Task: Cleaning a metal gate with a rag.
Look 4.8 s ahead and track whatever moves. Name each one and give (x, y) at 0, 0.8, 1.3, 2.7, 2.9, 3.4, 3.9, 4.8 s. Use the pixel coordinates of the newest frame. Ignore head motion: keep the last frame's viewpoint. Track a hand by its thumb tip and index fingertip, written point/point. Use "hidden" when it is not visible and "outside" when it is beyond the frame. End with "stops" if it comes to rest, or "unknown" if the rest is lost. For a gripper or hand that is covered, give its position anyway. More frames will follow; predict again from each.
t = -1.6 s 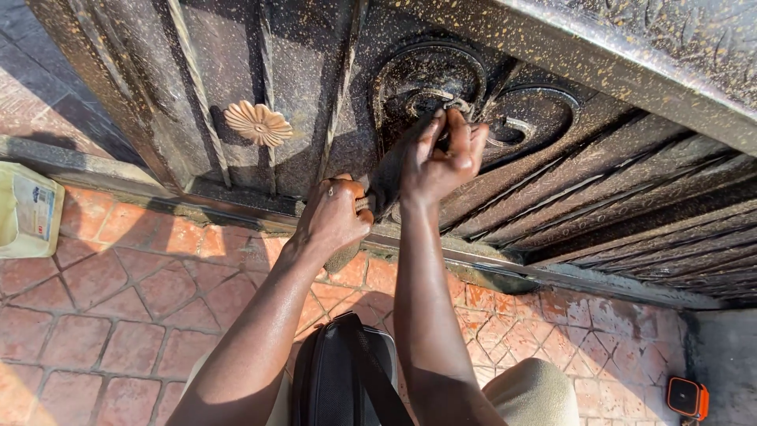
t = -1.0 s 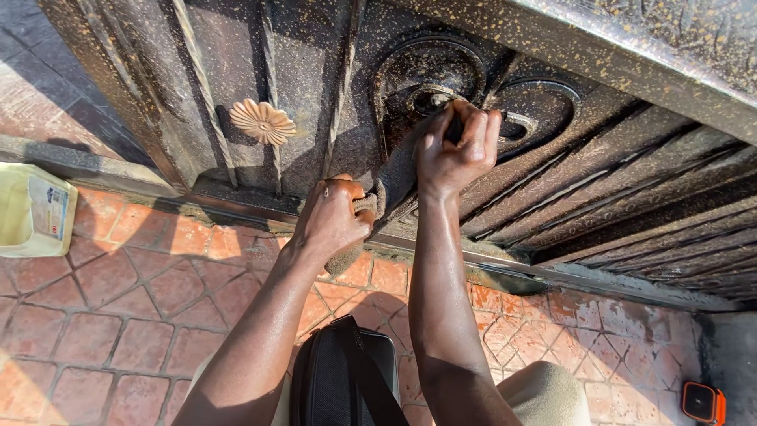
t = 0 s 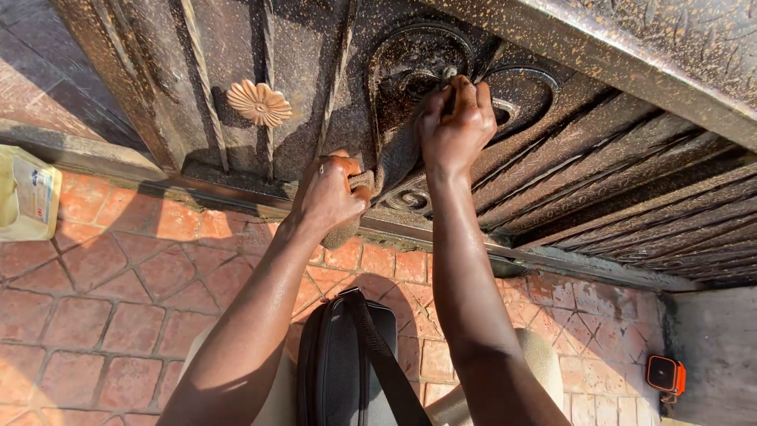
grey-brown rag: (390, 166) (390, 205) (387, 207) (382, 186) (367, 207) (361, 206) (354, 217) (343, 195)
left hand: (360, 195)/(353, 184) (377, 221)/(372, 212) (373, 220)/(363, 217) (360, 224)/(359, 215) (356, 228)/(352, 217) (342, 233)/(342, 222) (337, 235)/(339, 219) (334, 236)/(333, 221)
right hand: (453, 101)/(453, 94) (432, 163)/(429, 153) (430, 150)/(426, 154) (417, 121)/(416, 122) (387, 166)/(388, 163) (395, 167)/(388, 169) (372, 203)/(372, 200) (353, 176)/(352, 179)

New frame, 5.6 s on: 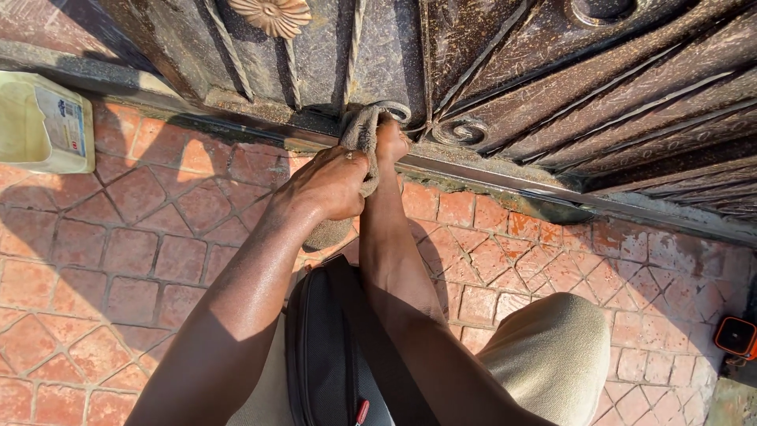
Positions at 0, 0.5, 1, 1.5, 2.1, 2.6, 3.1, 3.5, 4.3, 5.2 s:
grey-brown rag: (364, 142) (383, 148) (370, 176) (375, 153) (380, 164) (378, 178) (344, 222) (348, 219) (362, 216) (356, 228)
left hand: (344, 195)/(350, 176) (349, 194)/(350, 184) (364, 191)/(353, 185) (351, 191)/(353, 177) (357, 188)/(361, 171) (361, 191)/(363, 174) (364, 191)/(363, 186) (357, 183)/(363, 176) (365, 181)/(371, 169) (360, 189)/(371, 173)
right hand: (405, 121)/(403, 123) (404, 127)/(400, 117) (404, 103)/(399, 104) (409, 117)/(413, 115) (404, 118)/(397, 131) (401, 114)/(404, 104) (382, 118)/(381, 111) (392, 100)/(398, 84) (369, 138)/(370, 130) (387, 126)/(387, 112)

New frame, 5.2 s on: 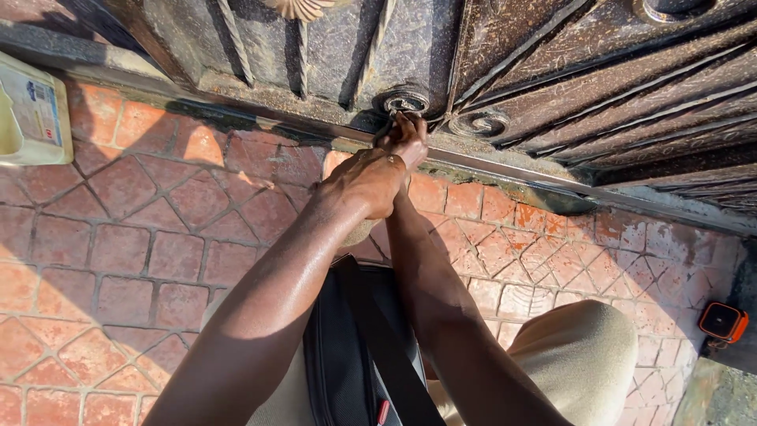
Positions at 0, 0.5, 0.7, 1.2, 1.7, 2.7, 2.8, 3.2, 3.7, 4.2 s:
grey-brown rag: (361, 231) (410, 174) (407, 145) (400, 131) (395, 95) (392, 137) (386, 135) (350, 132) (402, 124) (349, 180)
left hand: (371, 194)/(382, 175) (385, 207)/(396, 182) (384, 213)/(397, 194) (375, 202)/(382, 190) (358, 193)/(368, 180) (379, 203)/(391, 185) (374, 202)/(389, 180) (371, 209)/(381, 194) (373, 213)/(380, 197) (393, 124)/(370, 77)
right hand: (396, 120)/(397, 105) (427, 138)/(425, 113) (437, 132)/(443, 120) (443, 94)/(441, 95) (448, 52)/(448, 45) (423, 103)/(413, 89) (425, 111)/(418, 91) (387, 100)/(382, 80) (454, 95)/(459, 93) (435, 107)/(448, 103)

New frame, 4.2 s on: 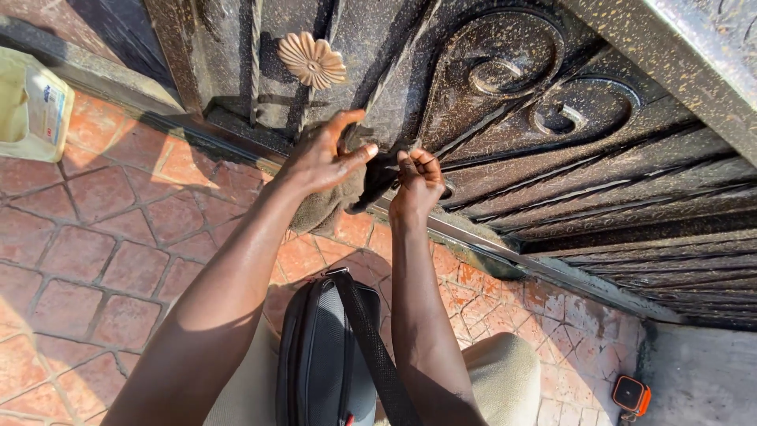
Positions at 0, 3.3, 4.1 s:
grey-brown rag: (337, 195) (362, 174) (358, 176)
left hand: (375, 157)/(361, 128) (335, 132)/(338, 124) (335, 136)/(336, 137)
right hand: (402, 154)/(411, 152) (655, 116)/(639, 109) (362, 162)/(329, 126)

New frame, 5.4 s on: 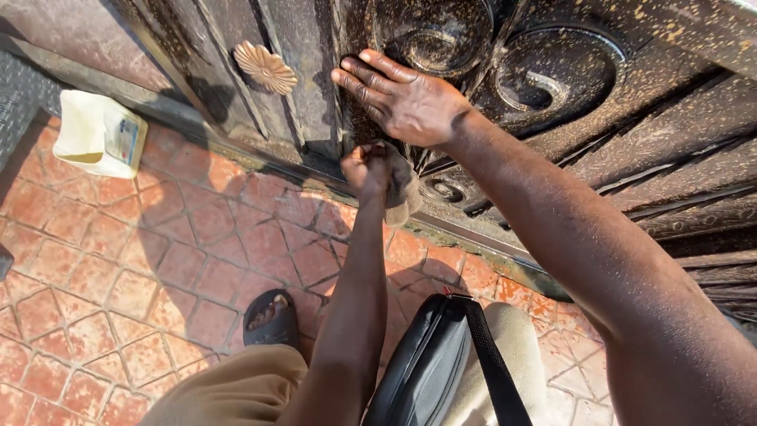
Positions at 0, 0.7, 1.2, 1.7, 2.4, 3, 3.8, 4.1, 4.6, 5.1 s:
grey-brown rag: (399, 183) (367, 176) (371, 183) (355, 162) (374, 149) (358, 142) (364, 125) (348, 108) (286, 93) (329, 46)
left hand: (378, 145)/(376, 145) (354, 141)/(356, 141) (350, 158)/(349, 154) (323, 126)/(322, 121) (334, 114)/(338, 104) (336, 92)/(342, 93) (336, 67)/(342, 67) (334, 27)/(343, 36) outside outside
right hand: (392, 113)/(357, 82) (387, 121)/(351, 98) (377, 128)/(341, 105) (365, 125)/(325, 90) (416, 121)/(411, 49) (416, 119)/(414, 42) (420, 121)/(411, 40) (418, 118)/(411, 39) (421, 124)/(420, 48) (425, 124)/(410, 46)

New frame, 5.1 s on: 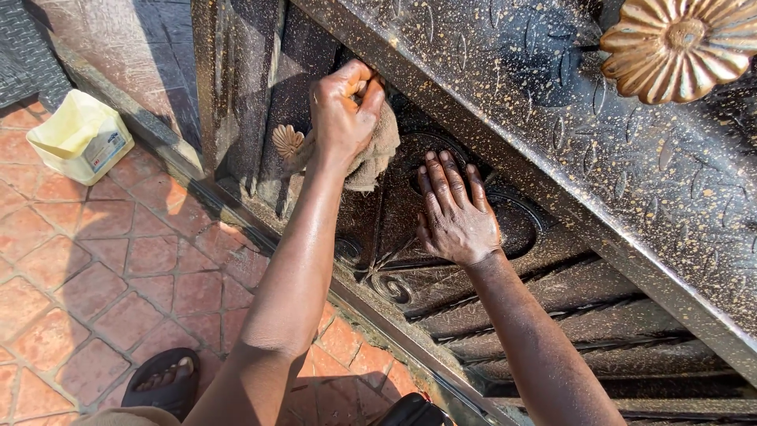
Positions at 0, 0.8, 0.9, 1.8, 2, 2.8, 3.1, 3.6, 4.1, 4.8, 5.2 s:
grey-brown rag: (374, 148) (377, 173) (360, 204) (368, 183) (378, 181) (359, 202) (335, 232) (351, 221) (347, 218) (334, 232) (343, 242)
left hand: (370, 81)/(374, 86) (374, 124)/(370, 131) (357, 153)/(354, 160) (363, 138)/(364, 143) (375, 138)/(372, 145) (345, 169)/(345, 166) (325, 204)/(325, 202) (341, 195)/(331, 185) (339, 193)/(333, 187) (331, 202)/(317, 199) (336, 212)/(334, 217)
right hand: (420, 215)/(425, 167) (419, 216)/(423, 168) (418, 215)/(422, 167) (416, 216)/(420, 168) (417, 219)/(420, 170) (415, 217)/(418, 167) (413, 211)/(419, 161) (414, 209)/(418, 166) (385, 210)/(390, 170) (388, 303)/(390, 286) (425, 322)/(427, 306)

